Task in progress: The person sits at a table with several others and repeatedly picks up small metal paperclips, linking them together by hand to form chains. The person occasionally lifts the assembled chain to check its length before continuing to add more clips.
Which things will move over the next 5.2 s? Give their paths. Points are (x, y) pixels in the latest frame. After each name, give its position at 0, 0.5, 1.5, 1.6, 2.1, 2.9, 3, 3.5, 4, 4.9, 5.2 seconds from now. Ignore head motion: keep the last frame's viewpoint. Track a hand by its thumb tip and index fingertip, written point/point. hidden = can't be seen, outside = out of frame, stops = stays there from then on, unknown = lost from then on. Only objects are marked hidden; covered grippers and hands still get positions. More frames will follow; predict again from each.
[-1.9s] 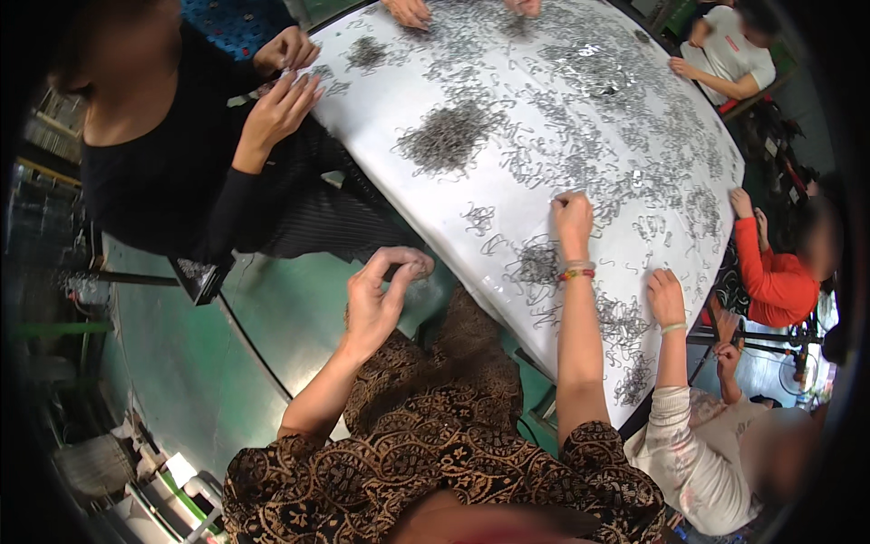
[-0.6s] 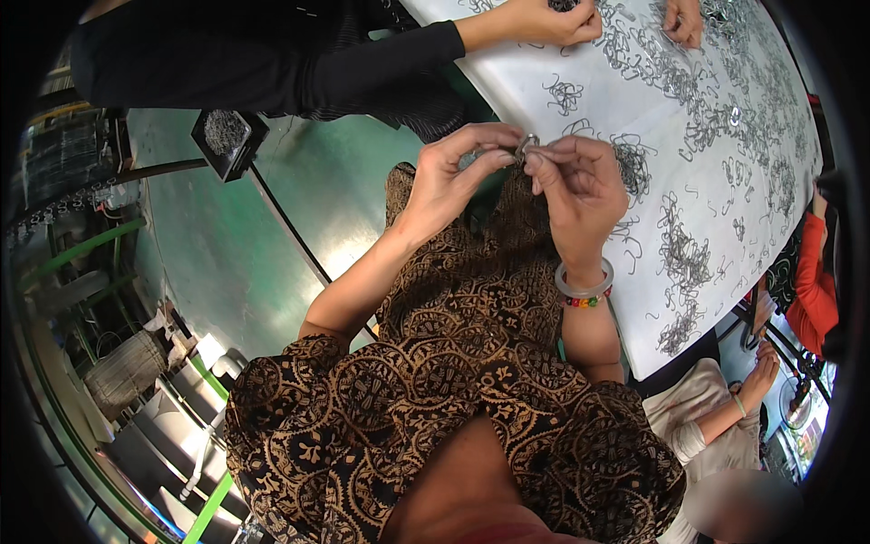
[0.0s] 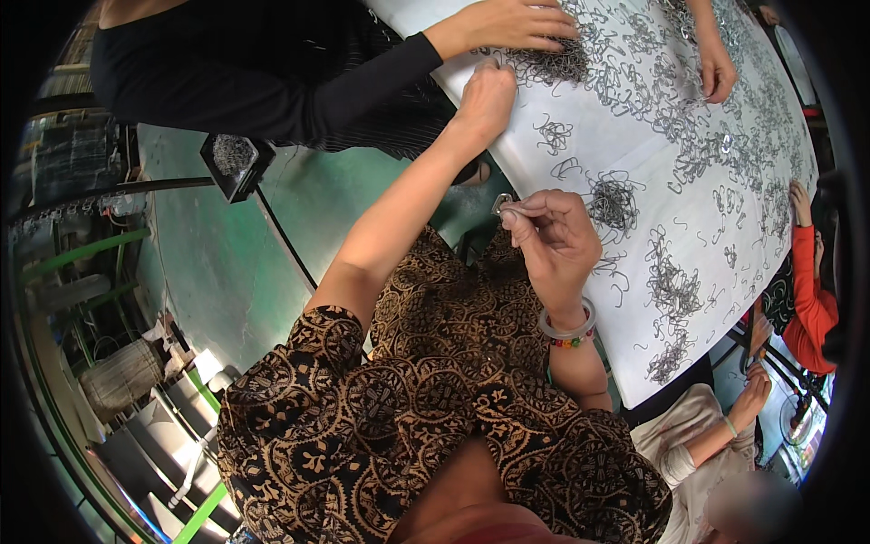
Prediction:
chain of linked metal clips: (499, 207) (501, 208) (528, 197) (526, 196) (484, 140) (516, 156) (521, 168) (520, 177) (494, 193) (490, 210) (486, 208)
left hand: (506, 84)/(503, 79) (500, 77)/(496, 78) (521, 196)/(521, 189) (521, 196)/(521, 189) (492, 107)/(491, 97) (508, 161)/(507, 153) (511, 170)/(511, 161) (514, 183)/(513, 174) (486, 127)/(491, 117) (479, 128)/(483, 129) (492, 188)/(497, 179)
right hand: (509, 215)/(521, 202) (518, 206)/(532, 197) (617, 115)/(624, 117) (614, 110)/(623, 113) (634, 101)/(639, 100) (538, 175)/(536, 161) (528, 177)/(529, 162) (533, 182)/(550, 163) (517, 187)/(534, 168) (510, 193)/(528, 173) (502, 197)/(523, 175)

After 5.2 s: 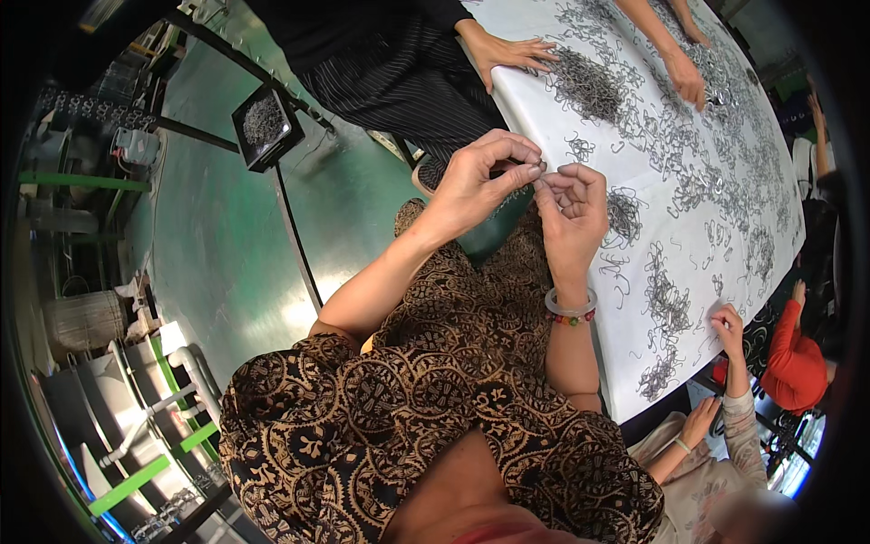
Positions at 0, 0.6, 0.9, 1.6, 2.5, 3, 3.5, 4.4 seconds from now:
chain of linked metal clips: (523, 188) (344, 242) (174, 411) (194, 488) (133, 504) (133, 488) hidden hidden
left hand: (535, 166)/(538, 162) (350, 81)/(351, 55) unknown
right hand: (538, 183)/(558, 166) (536, 100)/(536, 89) (480, 152)/(478, 151) (495, 139)/(497, 141) (501, 140)/(497, 142) (501, 136)/(497, 138) (486, 144)/(486, 150) (642, 318)/(634, 301)

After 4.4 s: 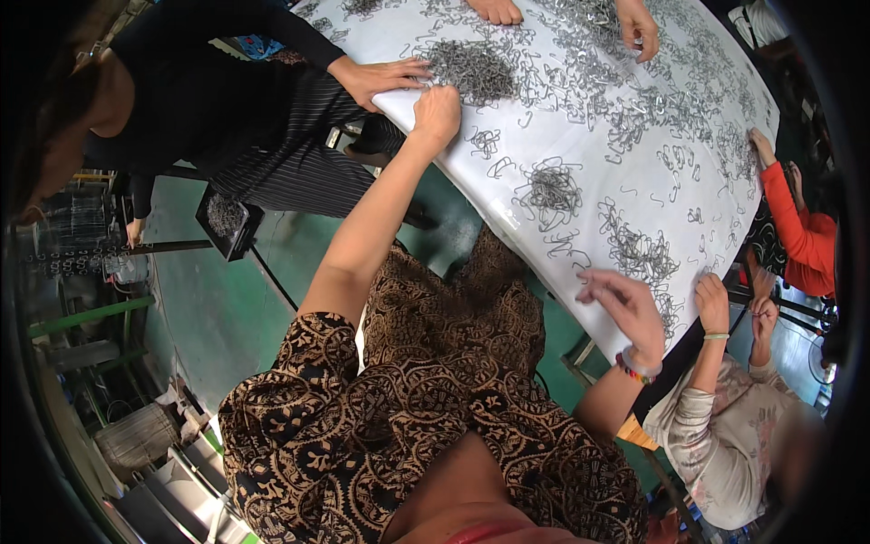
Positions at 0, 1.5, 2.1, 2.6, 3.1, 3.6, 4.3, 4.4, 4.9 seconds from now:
chain of linked metal clips: hidden (508, 160) (480, 169) (459, 173) (505, 177) (524, 172) (559, 176) (552, 174) (533, 185)
left hand: (451, 105)/(448, 104) (492, 162)/(493, 159) (469, 168)/(474, 165) (451, 175)/(454, 172) (494, 185)/(493, 177) (479, 130)/(482, 121) (470, 50)/(465, 43) (466, 56)/(462, 52) (441, 73)/(438, 77)
right hand: (595, 290)/(582, 274) (519, 168)/(519, 160) (515, 180)/(514, 167) (553, 111)/(552, 106) (511, 168)/(497, 142) (534, 171)/(538, 163) (564, 179)/(572, 170) (558, 177)/(563, 169) (539, 190)/(538, 179)

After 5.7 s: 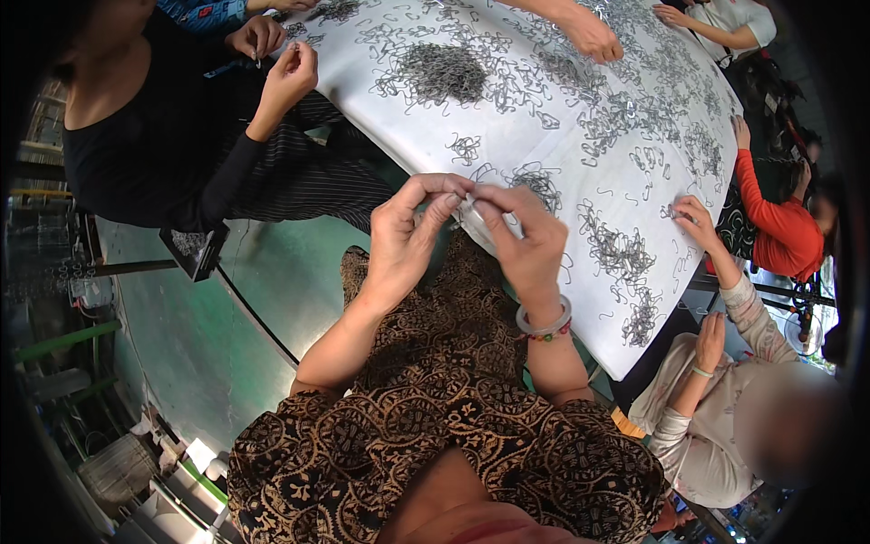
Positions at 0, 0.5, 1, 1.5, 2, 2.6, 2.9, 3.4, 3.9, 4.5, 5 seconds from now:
chain of linked metal clips: (468, 199) (424, 199) (444, 216) (441, 222) (439, 230) (441, 214) (444, 210) (421, 214) (413, 211) (447, 203) (421, 225)
left hand: (459, 198)/(461, 191) (415, 190)/(421, 188) (437, 211)/(439, 201) (425, 218)/(428, 197) (408, 110)/(401, 110) (424, 209)/(425, 196) (439, 215)/(434, 205) (410, 205)/(411, 200) (404, 203)/(407, 197) (438, 217)/(435, 205) (401, 101)/(403, 92)
right hand: (479, 209)/(482, 193) (557, 128)/(552, 123) (457, 212)/(438, 196) (455, 216)/(455, 201) (455, 224)/(459, 218) (455, 211)/(455, 198) (454, 214)/(453, 204) (596, 167)/(594, 157) (603, 158)/(607, 156) (454, 204)/(458, 202) (436, 229)/(442, 223)

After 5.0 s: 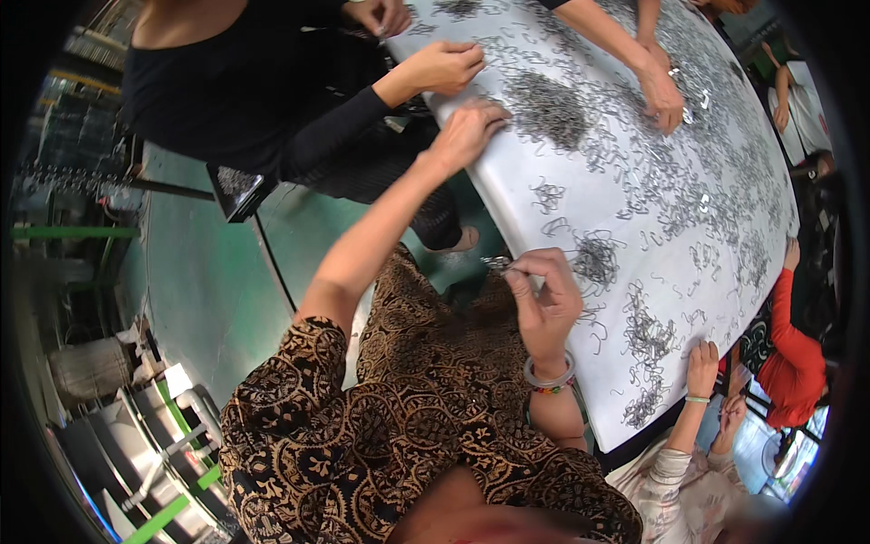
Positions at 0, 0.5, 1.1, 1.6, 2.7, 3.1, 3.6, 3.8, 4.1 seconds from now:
chain of linked metal clips: (496, 262) (501, 264) (515, 264) (492, 251) (502, 277) (510, 264) (519, 265) (525, 257) (514, 258)
left hand: (502, 126)/(506, 117) (494, 125)/(496, 117) (511, 253)/(516, 245) (490, 246)/(492, 239) (481, 196)/(484, 188) (483, 111)/(483, 104) (516, 155)/(516, 160) (517, 243)/(520, 236) (515, 239)/(522, 234)
right hand: (508, 271)/(516, 267) (506, 274)/(516, 273) (516, 270)/(522, 270) (644, 243)/(648, 231) (522, 275)/(533, 252) (523, 273)/(533, 251) (529, 267)/(542, 244) (533, 261)/(548, 240) (524, 263)/(535, 241)

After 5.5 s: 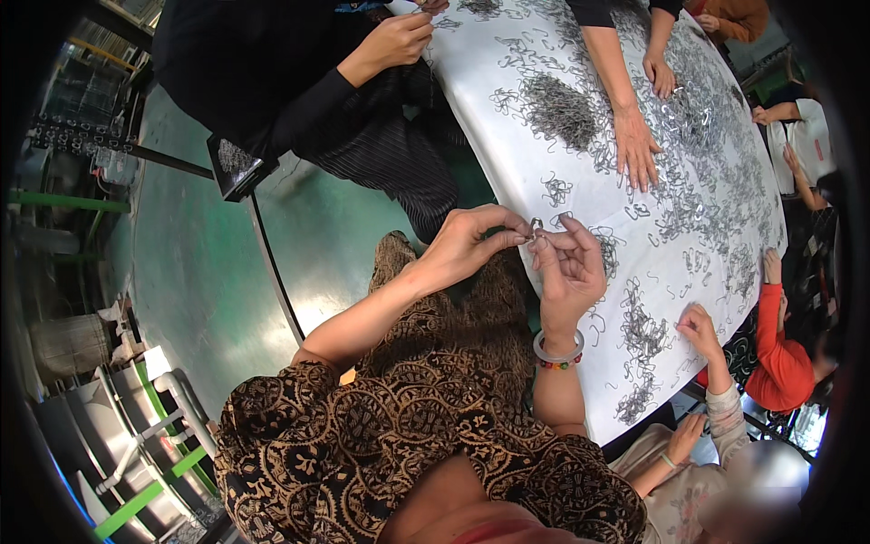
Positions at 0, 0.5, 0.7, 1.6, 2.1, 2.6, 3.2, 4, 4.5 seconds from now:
chain of linked metal clips: (533, 233) (511, 250) (506, 252) (536, 240) (528, 239) (540, 230) (508, 248) (519, 243) (542, 237)
left hand: (517, 235)/(524, 220) (507, 111)/(505, 109) (502, 104)/(502, 98) (537, 225)/(540, 221) (518, 235)/(520, 230) (528, 232)/(531, 221) (497, 140)/(509, 129) (511, 192)/(514, 190) (528, 227)/(532, 224)
right hand: (543, 240)/(561, 215) (524, 261)/(540, 237) (523, 262)/(540, 237) (541, 250)/(562, 229) (631, 219)/(634, 211) (562, 247)/(580, 219) (533, 254)/(554, 230) (542, 248)/(566, 228) (548, 246)/(562, 229)

